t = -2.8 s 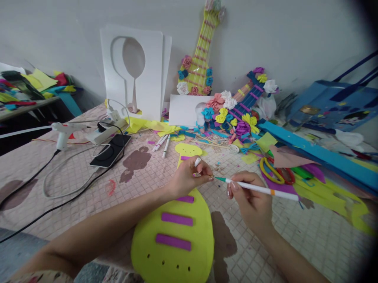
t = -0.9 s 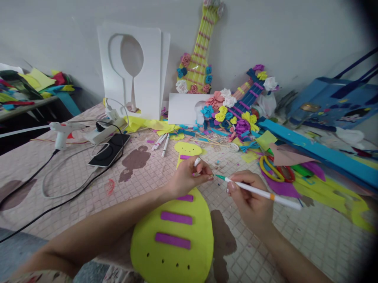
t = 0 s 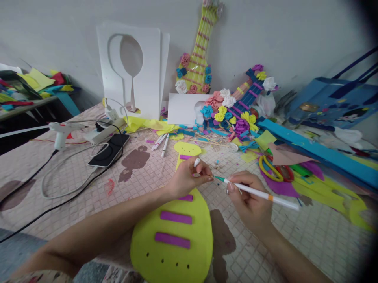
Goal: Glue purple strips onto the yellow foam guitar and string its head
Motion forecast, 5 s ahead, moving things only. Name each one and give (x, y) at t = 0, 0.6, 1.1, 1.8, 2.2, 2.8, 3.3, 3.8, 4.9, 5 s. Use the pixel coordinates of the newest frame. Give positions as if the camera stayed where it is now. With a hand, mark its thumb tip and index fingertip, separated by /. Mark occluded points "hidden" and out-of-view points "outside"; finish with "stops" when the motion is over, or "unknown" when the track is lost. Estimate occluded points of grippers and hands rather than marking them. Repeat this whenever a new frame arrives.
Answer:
white marker with green tip: (257, 193) (260, 186) (254, 180) (257, 181) (256, 182) (260, 180) (264, 172) (265, 171) (260, 174) (259, 176)
white marker cap: (197, 162) (197, 162) (199, 164) (199, 163) (199, 163) (199, 164) (200, 164) (205, 164) (200, 153) (199, 153)
left hand: (218, 180)/(198, 173) (217, 179)/(198, 173) (218, 181)/(199, 175) (217, 180)/(199, 174) (217, 180)/(199, 174) (218, 180)/(198, 174) (209, 180)/(197, 174) (200, 173)/(201, 173) (217, 169)/(200, 161) (218, 171)/(200, 163)
right hand: (229, 185)/(229, 183) (232, 181)/(233, 180) (233, 177)/(234, 180) (234, 178)/(235, 181) (233, 179)/(235, 181) (235, 177)/(236, 180) (243, 169)/(244, 171) (245, 168)/(246, 170) (240, 171)/(241, 173) (239, 173)/(240, 175)

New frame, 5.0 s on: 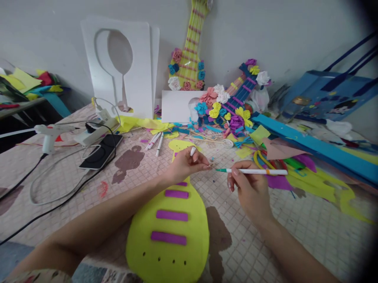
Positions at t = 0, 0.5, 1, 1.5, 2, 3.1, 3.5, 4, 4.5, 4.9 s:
white marker cap: (193, 151) (194, 154) stops
left hand: (211, 168)/(194, 161) (213, 172)/(196, 164) (214, 174)/(197, 166) stops
right hand: (233, 169)/(233, 171) (232, 171)/(233, 172) (229, 172)/(231, 173) (228, 174)/(229, 174) (227, 175)/(228, 175) (227, 174)/(229, 174) (226, 174)/(227, 175) (226, 175)/(226, 175) (228, 173)/(229, 174) (231, 173)/(232, 173)

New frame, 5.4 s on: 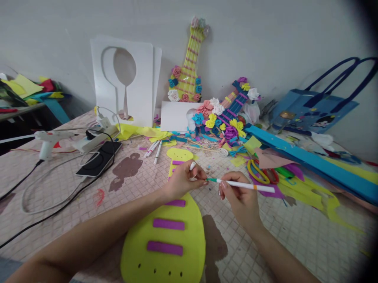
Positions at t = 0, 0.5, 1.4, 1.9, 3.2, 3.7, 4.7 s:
white marker with green tip: (242, 185) (242, 186) (256, 172) (250, 173) (245, 174) (243, 176) (243, 183)
white marker cap: (193, 166) (192, 166) (200, 171) (202, 162) (187, 158) (188, 163) (189, 166)
left hand: (209, 184)/(194, 175) (208, 185)/(193, 176) (193, 179)/(196, 179) (195, 170)/(198, 171) (199, 174)/(187, 167) (204, 181)/(189, 171) (200, 181)/(190, 176)
right hand: (222, 182)/(223, 183) (221, 184)/(223, 185) (240, 169)/(240, 171) (235, 170)/(236, 173) (230, 172)/(230, 175) (228, 174)/(228, 177) (228, 173)/(222, 168)

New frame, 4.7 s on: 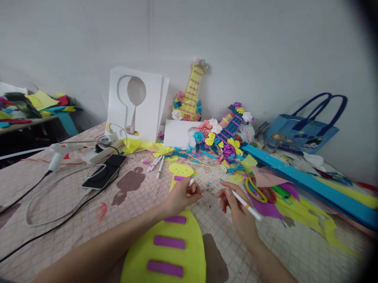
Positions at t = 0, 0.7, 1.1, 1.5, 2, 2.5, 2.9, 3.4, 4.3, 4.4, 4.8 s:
white marker with green tip: (241, 200) (242, 206) (239, 207) stops
white marker cap: (191, 182) (195, 187) stops
tiny wooden peg: (203, 193) (206, 198) (206, 199) stops
left hand: (202, 197)/(191, 192) (203, 200)/(196, 197) stops
right hand: (227, 190)/(221, 185) (225, 200)/(222, 203) (222, 201)/(220, 205) stops

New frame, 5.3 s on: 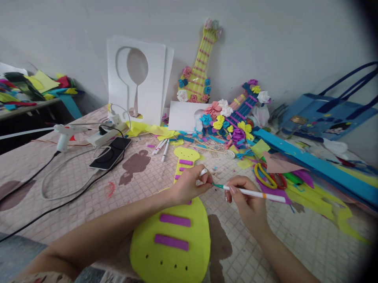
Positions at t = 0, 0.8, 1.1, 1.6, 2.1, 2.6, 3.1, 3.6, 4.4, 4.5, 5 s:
white marker with green tip: (250, 193) (250, 193) (249, 193) (256, 187) (261, 186) (260, 186) (256, 191) (256, 190) (255, 192) stops
white marker cap: (204, 171) (204, 171) (204, 171) (200, 163) (201, 163) (202, 164) (201, 165) stops
left hand: (211, 185)/(201, 183) (211, 185)/(202, 183) (211, 185)/(202, 183) (199, 173)/(198, 173) (206, 173)/(208, 171) (213, 183)/(202, 172) (216, 186)/(201, 175) (218, 185)/(201, 176) (218, 189)/(201, 177) stops
right hand: (230, 186)/(228, 189) (230, 186)/(229, 188) (229, 186)/(228, 188) (237, 180)/(236, 184) (242, 178)/(240, 182) (241, 178)/(238, 183) (237, 184)/(234, 187) (236, 183)/(235, 188) (235, 185)/(233, 189) stops

